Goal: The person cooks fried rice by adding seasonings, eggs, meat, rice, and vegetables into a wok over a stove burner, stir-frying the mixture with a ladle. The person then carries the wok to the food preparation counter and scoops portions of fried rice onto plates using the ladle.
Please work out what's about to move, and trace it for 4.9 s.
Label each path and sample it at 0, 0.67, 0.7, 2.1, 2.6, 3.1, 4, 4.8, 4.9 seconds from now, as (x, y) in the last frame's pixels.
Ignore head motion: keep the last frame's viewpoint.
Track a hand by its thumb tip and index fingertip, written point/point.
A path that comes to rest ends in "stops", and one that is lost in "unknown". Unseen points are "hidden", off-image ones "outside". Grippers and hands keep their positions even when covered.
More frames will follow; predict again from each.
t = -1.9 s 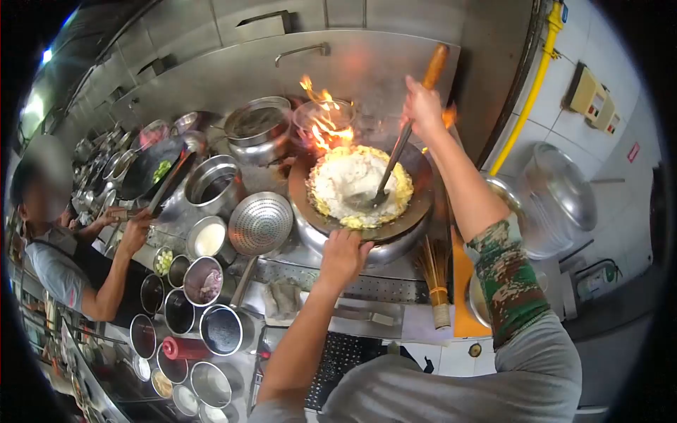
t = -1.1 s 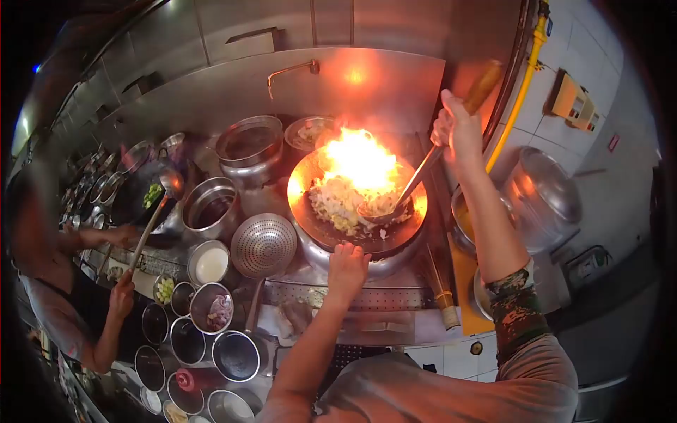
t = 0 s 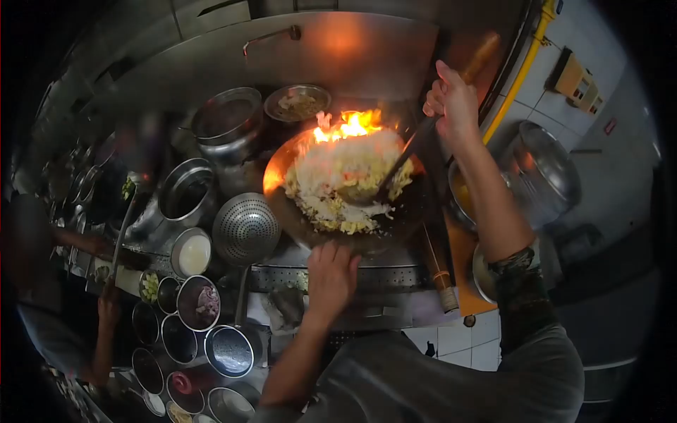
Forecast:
large black wok: (346, 190) (342, 166) (345, 167) (356, 178) (344, 189) (352, 165) (343, 179) (355, 189) (353, 178)
metal ladle with wooden handle: (416, 142) (377, 115) (373, 118) (394, 116) (420, 136) (389, 105) (419, 132) (406, 133) (403, 133)
left hand: (360, 265)/(352, 261) (362, 241)/(353, 232) (363, 244)/(353, 236) (366, 255)/(357, 251) (357, 268)/(347, 265) (356, 244)/(349, 234) (355, 248)/(347, 246) (371, 255)/(362, 253) (364, 260)/(356, 258)
right hand: (443, 58)/(453, 85) (388, 62)/(387, 60) (390, 55)/(388, 57) (403, 47)/(410, 60) (442, 60)/(452, 87) (400, 47)/(407, 66) (437, 44)/(450, 73) (403, 52)/(419, 69) (407, 64)/(417, 82)

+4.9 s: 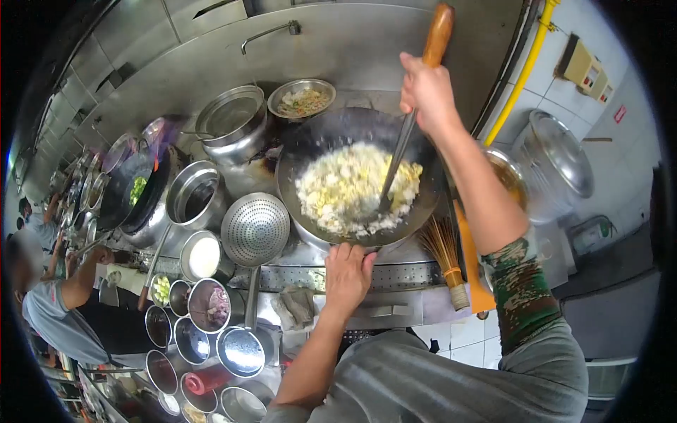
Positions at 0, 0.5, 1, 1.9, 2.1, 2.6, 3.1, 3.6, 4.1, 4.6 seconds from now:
large black wok: (359, 178) (349, 175) (351, 173) (351, 194) (355, 205) (352, 197) (361, 166) (367, 182) (358, 180) (355, 173)
metal ladle with wooden handle: (407, 129) (423, 110) (349, 112) (417, 133) (427, 132) (418, 138) (407, 113) (411, 134) (397, 139) (408, 126)
left hand: (372, 261)/(363, 259) (364, 251)/(356, 236) (201, 378)/(178, 379) (381, 263)/(370, 261) (372, 296)/(363, 294) (371, 282)/(361, 281) (370, 247)/(362, 235) (383, 258)/(375, 258) (371, 266)/(365, 266) (373, 246)/(364, 234)
right hand: (408, 56)/(420, 75) (447, 39)/(455, 71) (322, 50)/(341, 66) (421, 54)/(431, 69) (452, 62)/(458, 86) (435, 65)/(448, 94) (416, 48)/(426, 71) (408, 52)/(421, 69) (392, 67)/(399, 85) (427, 62)/(432, 85)

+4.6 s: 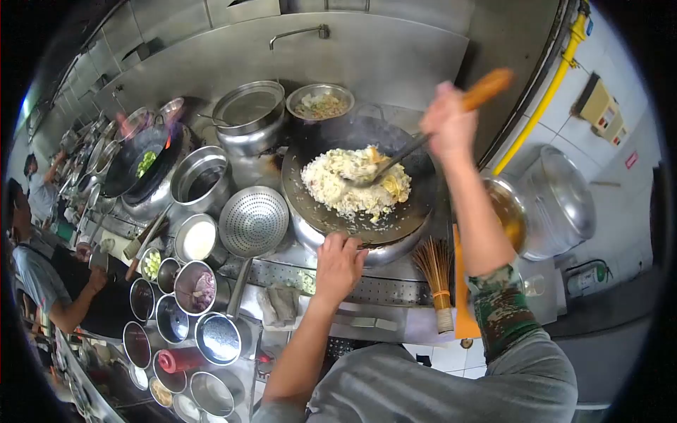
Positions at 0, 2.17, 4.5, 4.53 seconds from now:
large black wok: (360, 181) hidden (351, 195) (351, 195)
metal ladle with wooden handle: (418, 142) hidden (400, 240) (400, 240)
right hand: (445, 82)/(447, 105) (340, 169)/(345, 126) (415, 321)/(425, 296) (418, 311)/(430, 286)

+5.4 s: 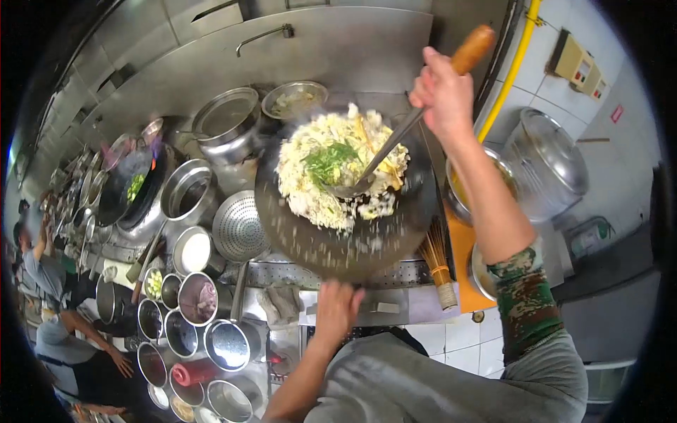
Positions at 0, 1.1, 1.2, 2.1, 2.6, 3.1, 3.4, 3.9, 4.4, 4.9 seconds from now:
large black wok: (345, 197) (339, 163) (340, 166) (342, 196) (342, 168) stops
metal ladle with wooden handle: (406, 126) (376, 103) (368, 111) (390, 131) (371, 112) (324, 120) (322, 99) (384, 106) (395, 114) (423, 160)
red squeeze bottle: (196, 372) (196, 372) (196, 372) (196, 372) (196, 372) (195, 373) (193, 370) (153, 371) (263, 240) (246, 184)
left hand: (363, 287)/(353, 286) (343, 236)/(335, 224) (346, 240)/(338, 233) (348, 285)/(339, 282) (267, 298)/(237, 284) (193, 373)/(182, 389) (191, 361)/(179, 375) (150, 372)/(129, 366) (293, 234)/(277, 199) (284, 184)/(268, 166)
right hand: (425, 51)/(436, 74) (389, 36)/(400, 55) (380, 41)/(392, 57) (384, 60)/(402, 89) (362, 44)/(377, 60) (296, 42)/(319, 60) (298, 33)/(317, 51) (373, 40)/(391, 56) (408, 52)/(416, 69) (464, 110)/(467, 138)

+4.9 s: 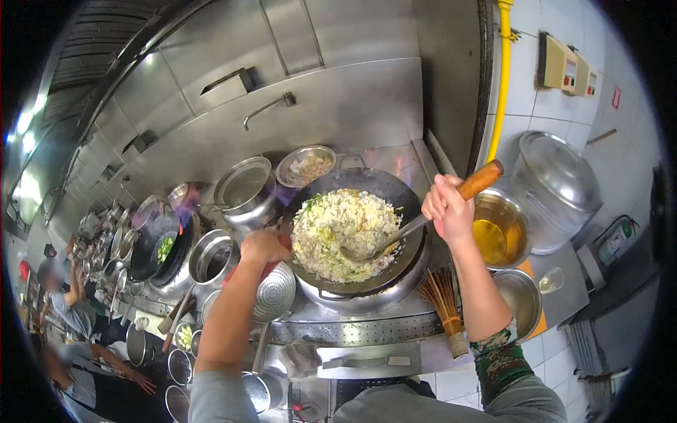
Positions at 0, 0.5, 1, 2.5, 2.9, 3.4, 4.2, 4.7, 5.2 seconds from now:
large black wok: (353, 231) (353, 231) (353, 231) (358, 235) (353, 232) (353, 243) (358, 258) (351, 233) (356, 243)
metal ladle with wooden handle: (415, 224) (401, 237) (352, 235) (334, 216) (361, 187) (357, 183) (338, 241) (353, 198) (357, 208)
red squeeze bottle: (259, 259) (261, 283) (189, 404) (216, 409) stops
left hand: (291, 259)/(278, 241) (282, 278)/(269, 257) (191, 394)/(171, 393) (348, 328)/(342, 327) (342, 301)/(336, 297) (346, 315)/(338, 310) (348, 346)/(341, 344) (341, 307)/(333, 293) (353, 320)/(344, 318)
right hand: (440, 174)/(447, 201) (434, 190)/(439, 213) (365, 162)/(355, 163) (317, 152)/(332, 170) (361, 109)/(381, 137) (348, 113)/(361, 124) (328, 172)/(352, 198) (351, 134)/(368, 152) (337, 121)/(350, 133)

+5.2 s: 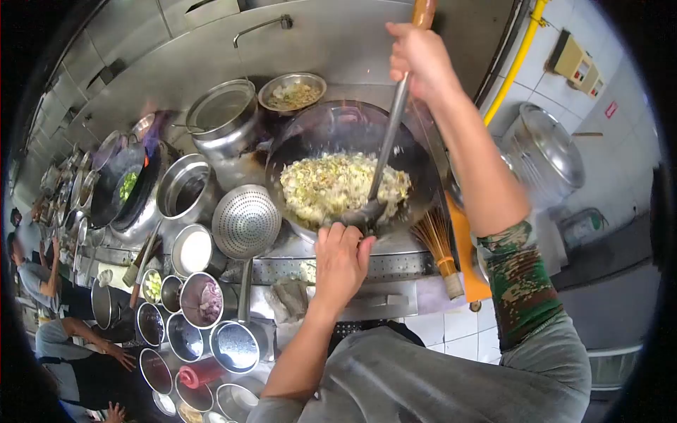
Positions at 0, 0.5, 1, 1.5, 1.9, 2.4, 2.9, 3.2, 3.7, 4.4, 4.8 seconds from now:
large black wok: (351, 171) (344, 168) (344, 163) (354, 170) (352, 197) (338, 179) (348, 153) (353, 174) (346, 182) (344, 159) (334, 168)
metal ladle with wooden handle: (395, 119) (378, 137) (402, 117) (384, 107) (418, 123) (402, 131) (406, 95) (397, 110) (409, 125) (388, 121) (377, 112)
left hand: (369, 250)/(358, 248) (360, 262)/(351, 258) (352, 235)/(346, 224) (361, 244)/(352, 238) (362, 282)/(357, 279) (353, 255)/(345, 253) (353, 240)/(344, 222) (363, 244)/(354, 237) (361, 267)/(355, 260) (354, 232)/(348, 224) (358, 239)/(346, 233)
right hand: (390, 28)/(404, 42) (382, 59)/(396, 81) (432, 50)/(438, 74) (391, 32)/(405, 46) (430, 44)/(442, 67) (414, 47)/(429, 75) (418, 36)/(429, 56) (403, 30)/(418, 43) (420, 40)/(433, 60) (411, 55)/(418, 76) (396, 36)/(403, 46)

